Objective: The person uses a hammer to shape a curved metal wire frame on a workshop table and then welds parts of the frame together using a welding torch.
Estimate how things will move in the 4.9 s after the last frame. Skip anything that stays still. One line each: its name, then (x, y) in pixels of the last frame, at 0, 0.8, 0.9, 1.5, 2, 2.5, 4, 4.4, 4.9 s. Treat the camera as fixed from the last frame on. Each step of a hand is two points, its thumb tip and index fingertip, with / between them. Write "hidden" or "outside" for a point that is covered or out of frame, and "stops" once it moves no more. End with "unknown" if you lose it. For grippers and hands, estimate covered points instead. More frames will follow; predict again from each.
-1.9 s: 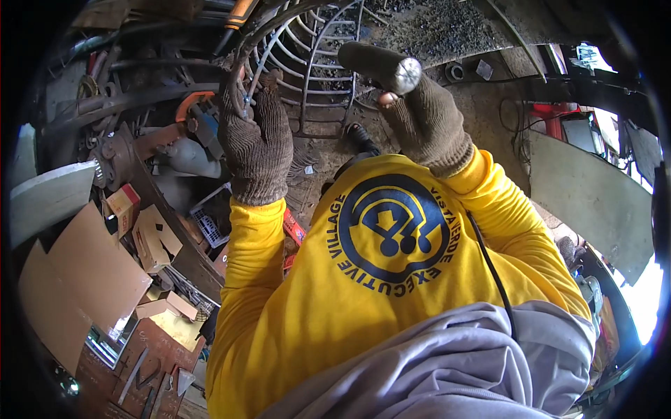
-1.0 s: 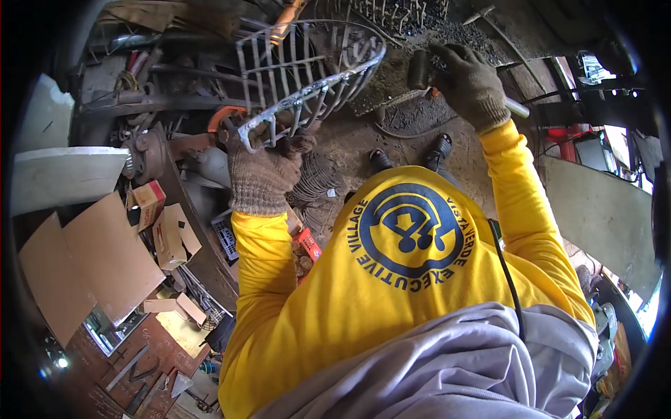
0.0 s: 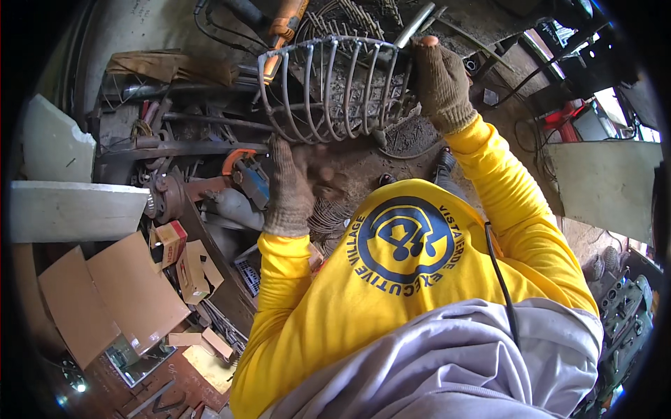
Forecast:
curved metal wire frame: (335, 88) (336, 110) (336, 109) (332, 111) (331, 117) (332, 121) (321, 108) (311, 110) (307, 116)
left hand: (277, 139)/(313, 140) (285, 140)/(278, 131) (283, 141)/(279, 130) (286, 146)/(277, 134) (278, 135)/(282, 116) (275, 126)/(287, 99) (257, 116)/(259, 113) (243, 120)/(233, 104) (241, 125)/(227, 107)
right hand: (420, 41)/(399, 61) (428, 49)/(398, 73) (426, 51)/(397, 72) (421, 54)/(396, 72) (416, 52)/(385, 66) (409, 60)/(385, 85) (381, 118)/(379, 104) (395, 110)/(364, 128) (395, 121)/(372, 118)

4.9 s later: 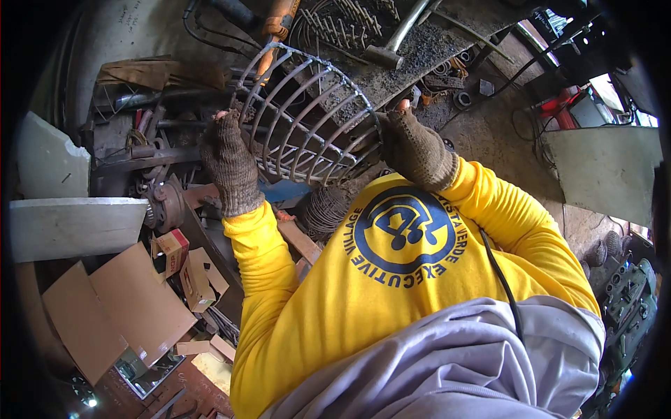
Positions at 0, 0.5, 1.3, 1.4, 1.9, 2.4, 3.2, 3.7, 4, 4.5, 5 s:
curved metal wire frame: (306, 115) (312, 123) (311, 123) (310, 122) (295, 109) (303, 119) (312, 105) (312, 106) (313, 103) (316, 103) (323, 98)
metal-handled hammer: (401, 36) (401, 36) (401, 36) (401, 36) (401, 36) (401, 36) (401, 36) (393, 49) (398, 51) (383, 115) (363, 118)
left hand: (239, 129)/(223, 111) (240, 126)/(236, 108) (237, 117)/(240, 110) (240, 119)/(241, 108) (232, 117)/(211, 105) (238, 141)/(245, 129) (269, 131)/(239, 103) (273, 128)/(247, 103) (275, 125)/(251, 101) (282, 114)/(262, 91) (293, 96)/(277, 76)
right hand: (395, 116)/(373, 114) (399, 104)/(361, 118) (386, 98)/(355, 114) (385, 99)/(354, 115) (376, 121)/(352, 112) (381, 199)/(361, 156) (420, 77)/(421, 59) (404, 43)/(379, 35) (413, 54)/(393, 44) (390, 131)/(388, 121) (372, 137)/(376, 123)

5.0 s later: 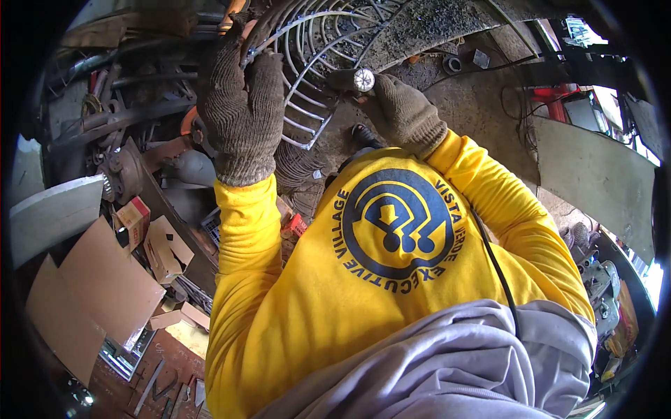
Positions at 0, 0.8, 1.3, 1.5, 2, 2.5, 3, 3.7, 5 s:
curved metal wire frame: (312, 58) (316, 53) (311, 48) (309, 43) (303, 34) (271, 47) (257, 65) (303, 90) (389, 88)
metal-handled hammer: (354, 81) (346, 80) (359, 68) (380, 50) (347, 59) (446, 38) (442, 20) stops
left hand: (270, 52)/(250, 25) (265, 47)/(243, 30) (261, 45)/(239, 30) (259, 40)/(238, 23) (257, 40)/(234, 24) (226, 69)/(204, 58) (218, 104)/(241, 86) (220, 160)/(235, 120) (244, 106)/(247, 94)
right hand: (363, 104)/(369, 87) (361, 96)/(362, 79) (363, 89)/(371, 74) (367, 79)/(372, 56) (356, 81)/(365, 66) (426, 29)/(427, 13) (409, 19)/outside (427, 13)/(394, 34) (491, 14)/(427, 8)

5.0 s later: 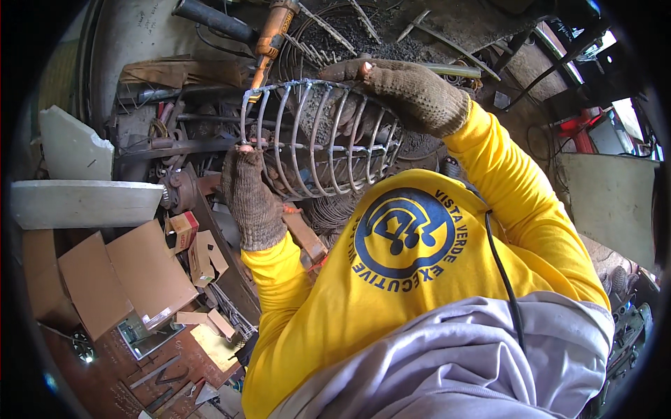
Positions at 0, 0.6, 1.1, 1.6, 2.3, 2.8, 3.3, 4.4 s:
curved metal wire frame: (320, 138) (316, 136) (306, 144) (312, 141) (315, 143) (303, 149) (318, 140) (356, 125)
left hand: (244, 153)/(250, 145) (240, 145)/(238, 138) (247, 158)/(239, 149) (244, 151)/(244, 145) (239, 154)/(244, 149) (240, 157)/(248, 146) (260, 149)/(263, 144) (291, 137)/(295, 135)
right hand: (363, 66)/(328, 80) (394, 45)/(349, 64) (452, 49)/(422, 51) (432, 70)/(413, 72) (391, 92)/(374, 105) (395, 82)/(384, 87) (574, 35)/(582, 37) (578, 27)/(585, 36)

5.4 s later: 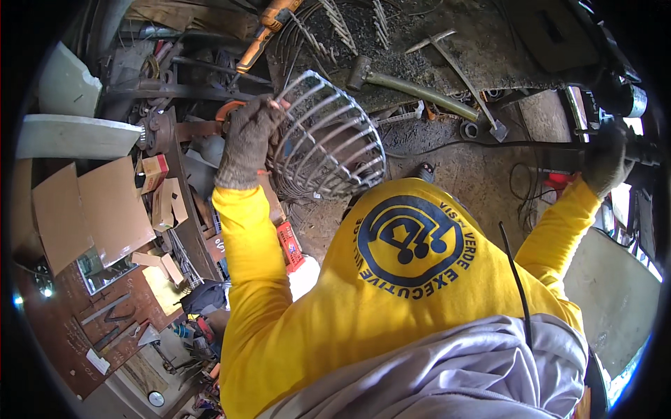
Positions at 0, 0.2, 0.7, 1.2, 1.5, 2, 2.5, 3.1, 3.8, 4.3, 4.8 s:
curved metal wire frame: (327, 136) (315, 130) (307, 126) (322, 126) stops
welding electrode holder: (608, 153) (603, 156) (476, 177) (391, 164) (390, 149) (375, 136) (372, 132) (371, 137) (372, 138) (368, 142) (375, 139)
left hand: (275, 103)/(280, 105) (268, 92)/(275, 92) (277, 90)/(286, 92) (292, 88)/(293, 90) stops
right hand: (619, 131)/(618, 123) (587, 159)/(585, 148) (436, 197)/(453, 170) (360, 191)/(387, 173) (361, 178)/(383, 163) (351, 165)/(377, 146) (352, 162)/(372, 148) (352, 165)/(375, 149) (357, 168)/(374, 148) (355, 168)/(370, 148) (362, 166)/(371, 148)

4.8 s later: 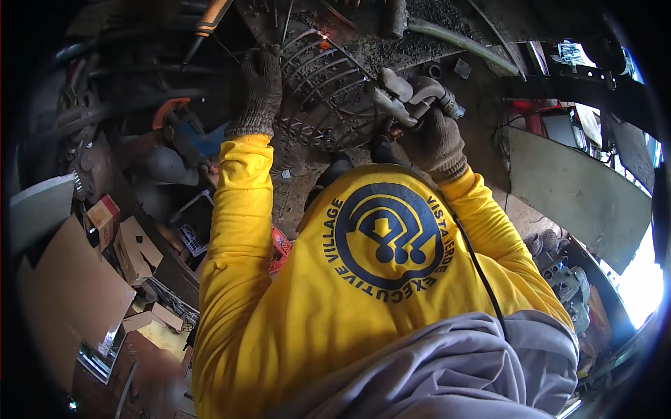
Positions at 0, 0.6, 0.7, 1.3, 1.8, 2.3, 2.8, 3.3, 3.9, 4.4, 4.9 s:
welding electrode holder: (409, 97) (423, 96) (430, 93) (412, 92) (411, 90) (411, 90) (411, 91) (418, 86) (421, 86) (414, 85) (411, 86)
right hand: (396, 132)/(406, 109) (397, 127)/(410, 102) (403, 129)/(419, 105) (395, 129)/(416, 108) (395, 129)/(414, 104) (396, 130)/(416, 105) (394, 129)/(410, 101) (401, 124)/(404, 95) (405, 124)/(419, 98) (397, 126)/(415, 97) (396, 127)/(411, 95)

